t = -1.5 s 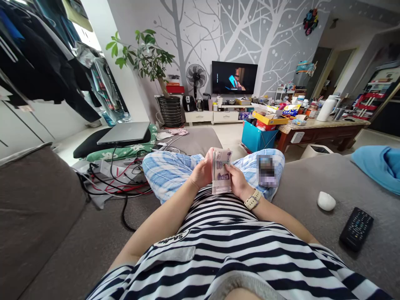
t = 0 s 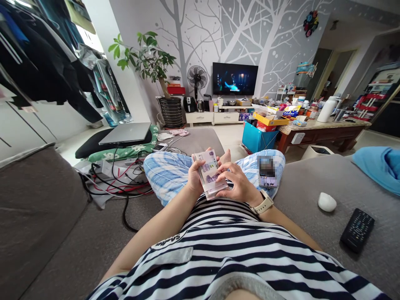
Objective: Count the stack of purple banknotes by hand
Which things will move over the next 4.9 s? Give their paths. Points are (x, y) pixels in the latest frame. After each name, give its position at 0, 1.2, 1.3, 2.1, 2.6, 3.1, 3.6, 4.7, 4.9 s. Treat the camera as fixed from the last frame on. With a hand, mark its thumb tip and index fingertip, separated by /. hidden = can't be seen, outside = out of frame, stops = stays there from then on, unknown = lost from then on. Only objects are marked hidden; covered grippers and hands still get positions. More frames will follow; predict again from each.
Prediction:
stack of purple banknotes: (209, 172) (223, 173) (225, 170) (242, 169) (237, 168) (228, 169) stops
left hand: (206, 162)/(213, 150) (222, 170)/(222, 145) (226, 170)/(226, 144) (239, 174)/(241, 178) (237, 173)/(239, 179) (226, 167)/(229, 168) (229, 167)/(230, 167) (224, 167)/(227, 167) (224, 169)/(226, 168)
right hand: (216, 196)/(217, 182) (223, 168)/(219, 164) (228, 166)/(224, 163) (241, 170)/(237, 167) (236, 170)/(233, 169) (236, 167)/(240, 172) (236, 165)/(240, 173) (234, 168)/(236, 160) (237, 167)/(238, 169)

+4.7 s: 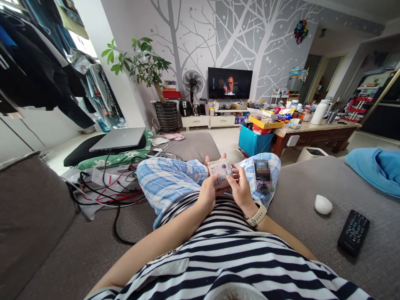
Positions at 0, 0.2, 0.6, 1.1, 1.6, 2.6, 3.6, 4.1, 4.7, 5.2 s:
stack of purple banknotes: (221, 175) (221, 175) (221, 175) (219, 175) (220, 174) (223, 182) (224, 185) stops
right hand: (228, 176)/(231, 166) (232, 174)/(233, 176) (230, 173)/(233, 180) (230, 176)/(230, 178) (231, 175)/(229, 178) (237, 174)/(236, 184) (234, 174)/(235, 180) stops

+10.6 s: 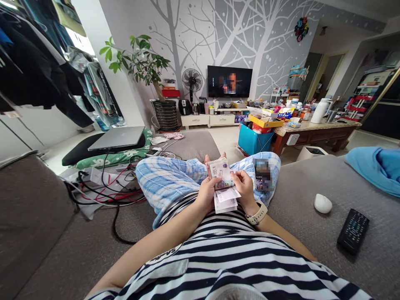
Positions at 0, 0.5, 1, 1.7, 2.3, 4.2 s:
right hand: (232, 173)/(235, 181) (232, 174)/(235, 183) (233, 175)/(236, 184) (233, 175)/(234, 182) (234, 175)/(234, 182) (223, 182)/(229, 161)

